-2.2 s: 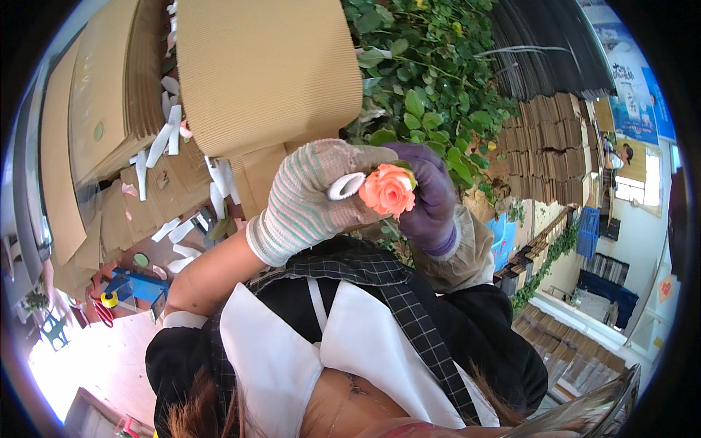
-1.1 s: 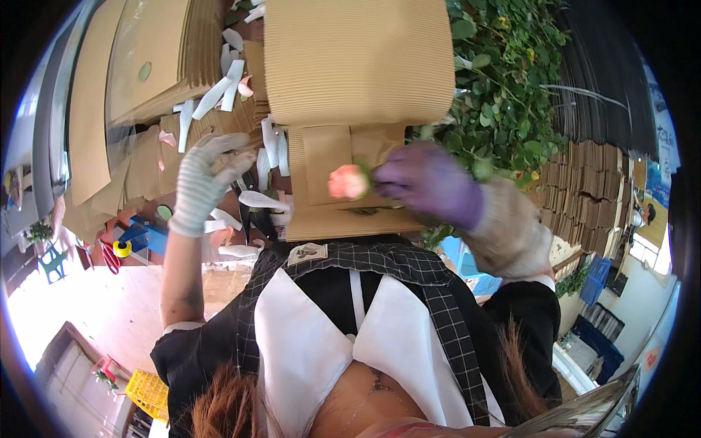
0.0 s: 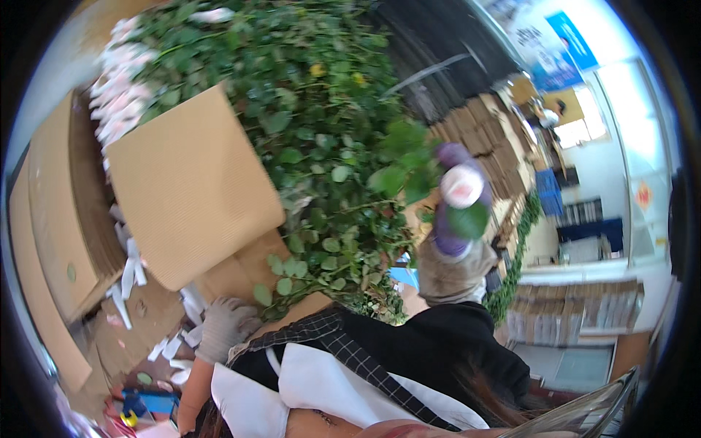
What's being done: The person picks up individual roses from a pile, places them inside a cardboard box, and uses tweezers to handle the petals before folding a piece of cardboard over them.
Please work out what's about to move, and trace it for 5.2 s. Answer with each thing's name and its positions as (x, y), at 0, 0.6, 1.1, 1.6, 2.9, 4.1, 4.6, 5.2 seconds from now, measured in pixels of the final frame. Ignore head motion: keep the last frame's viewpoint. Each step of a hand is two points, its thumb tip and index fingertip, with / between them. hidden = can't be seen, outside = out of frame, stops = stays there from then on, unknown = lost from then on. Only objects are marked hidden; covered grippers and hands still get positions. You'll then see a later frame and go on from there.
peach rose: (461, 187) (471, 268) (441, 268) (255, 313) (211, 295) (352, 358) (384, 363) (368, 364)
metal tweezers: hidden hidden hidden hidden hidden (377, 314) (497, 381) (478, 421)
white mesh sleeve: (461, 186) (472, 274) (436, 273) (240, 317) (289, 337) (321, 364) hidden hidden
left hand: (255, 325)/(253, 314) (246, 324)/(245, 313) (271, 329)/(250, 286) (176, 318)/(249, 284) (246, 312)/(255, 259) (350, 362)/(355, 350) (362, 361)/(378, 354) (354, 360)/(367, 354)
right hand: (436, 193)/(452, 157) (446, 256)/(457, 234) (406, 260)/(406, 233) (292, 312)/(278, 293) (305, 326)/(293, 321) (375, 330)/(376, 303) (502, 394)/(501, 364) (468, 432)/(487, 412)

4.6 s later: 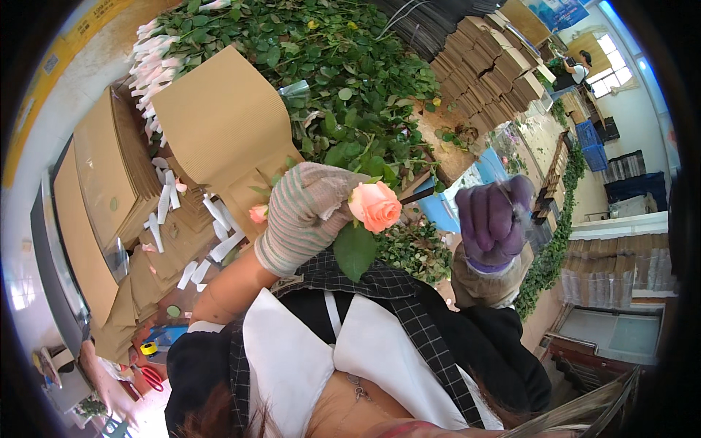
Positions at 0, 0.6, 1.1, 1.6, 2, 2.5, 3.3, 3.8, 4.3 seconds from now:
peach rose: (375, 206) (358, 210) (373, 219) (378, 223) (379, 223) (370, 193) (381, 195) (380, 207) (375, 210)
metal tweezers: (515, 210) (482, 226) (478, 259) (476, 254) (465, 240) (505, 171) (475, 246) (468, 254) (460, 247)
left hand: (350, 205)/(361, 187) (348, 214)/(348, 186) (348, 207)/(357, 188) (351, 212)/(363, 190) (352, 216)/(363, 196) (358, 215)/(354, 186) (354, 211)/(355, 180) (352, 214)/(358, 181) (359, 216)/(355, 195)
right hand: (531, 235)/(511, 183) (479, 263)/(484, 193) (437, 295)/(465, 252) (433, 278)/(446, 238) (401, 238)/(420, 219) (506, 172)/(502, 150) (407, 263)/(434, 215) (394, 267)/(414, 229) (391, 258)/(408, 230)

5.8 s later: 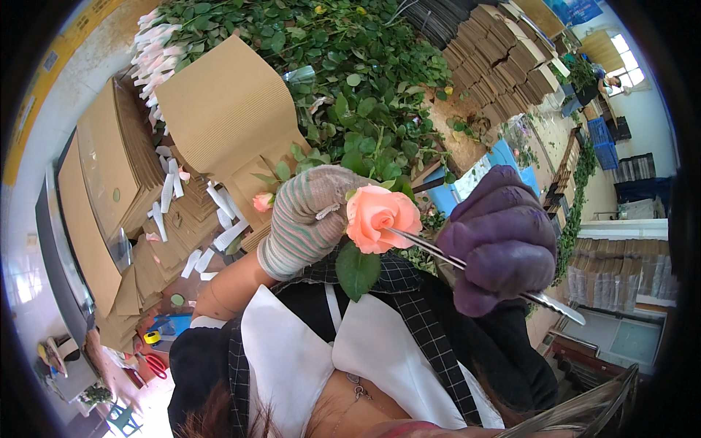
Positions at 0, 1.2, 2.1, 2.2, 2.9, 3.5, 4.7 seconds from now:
right hand: (443, 319)/(469, 260) (422, 303)/(461, 251) (413, 280)/(445, 261) (411, 276)/(443, 262) (414, 275)/(449, 264) (413, 273)/(446, 265) (419, 312)/(453, 266)

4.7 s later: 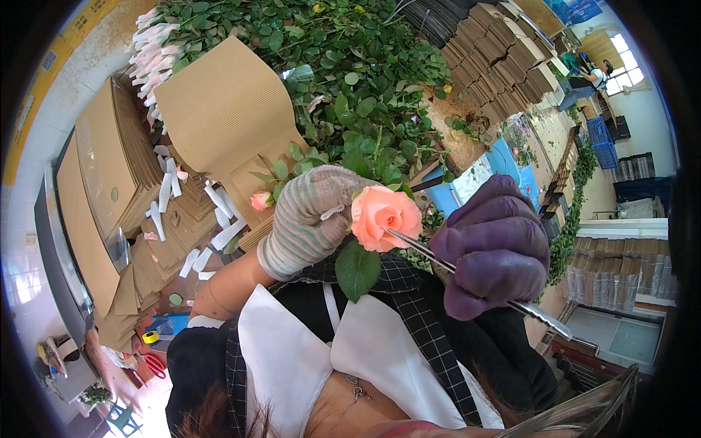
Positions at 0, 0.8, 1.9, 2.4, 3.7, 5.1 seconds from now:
peach rose: (384, 218) (386, 226) (253, 167) (231, 163) hidden hidden
metal tweezers: (480, 283) (500, 269) hidden hidden hidden hidden
left hand: (361, 213)/(369, 198) (360, 213)/(360, 194) (266, 176)/(259, 154) (274, 207)/(273, 200) (276, 223)/(270, 209) (262, 210)/(259, 202)
right hand: (416, 313)/(453, 267) (487, 281)/(495, 252) (288, 163)/(273, 141) (297, 133)/(272, 135) (308, 172)/(304, 171) outside

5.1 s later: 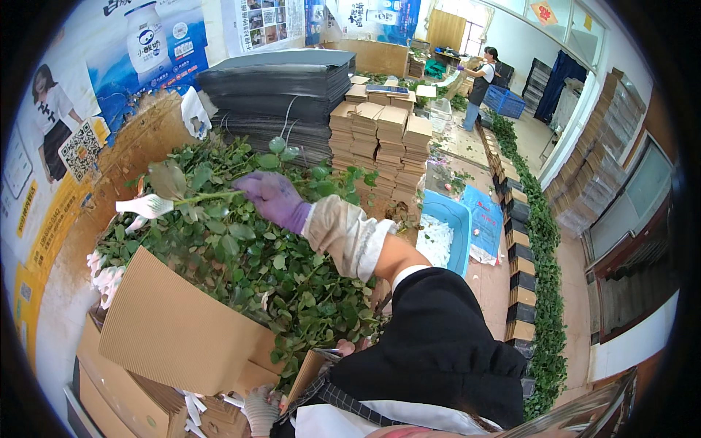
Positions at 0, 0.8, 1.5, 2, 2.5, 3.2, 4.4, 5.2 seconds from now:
peach rose: (160, 205) (196, 301) (211, 290) (263, 297) (271, 295) (262, 384) hidden hidden
white mesh sleeve: (145, 206) (188, 306) (206, 291) (259, 304) (269, 301) (264, 386) (233, 425) (233, 425)
left hand: (277, 395)/(271, 390) (283, 392)/(279, 388) (294, 398)/(289, 390) (283, 398)/(280, 392) (283, 396)/(279, 391) (273, 395)/(267, 393) (291, 401)/(284, 389) (278, 393)/(265, 382)
right hand: (247, 194)/(234, 187) (259, 261)/(239, 252) (238, 284)/(232, 275) (287, 289)/(273, 268) (289, 283)/(277, 263) (288, 364)/(276, 372) (247, 280)/(237, 277) (233, 184)/(224, 172)

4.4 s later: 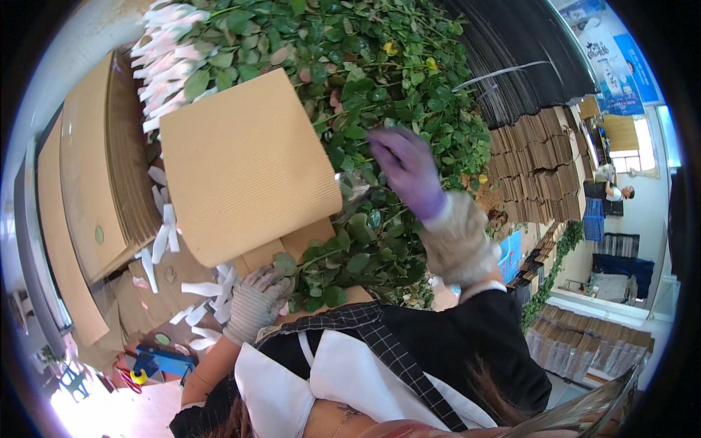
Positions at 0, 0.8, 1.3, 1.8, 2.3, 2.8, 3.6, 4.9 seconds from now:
peach rose: hidden outside (322, 275) (307, 272) (371, 275) (274, 263) (267, 256) hidden
white mesh sleeve: hidden outside (320, 278) (286, 279) (248, 288) (266, 268) hidden (291, 288)
left hand: (281, 301)/(284, 284) (281, 293)/(277, 271) (362, 286)/(329, 255) (327, 293)/(310, 271) (254, 281)/(248, 273) (276, 273)/(269, 266) (259, 292)/(260, 271) (265, 241)/(284, 195)
right hand: (368, 156)/(361, 143) (475, 65)/(481, 46) (376, 249)/(355, 210) (339, 280)/(322, 261) (376, 272)/(365, 248) (312, 255)/(291, 244) (298, 249)/(278, 244) (404, 177)/(413, 130)

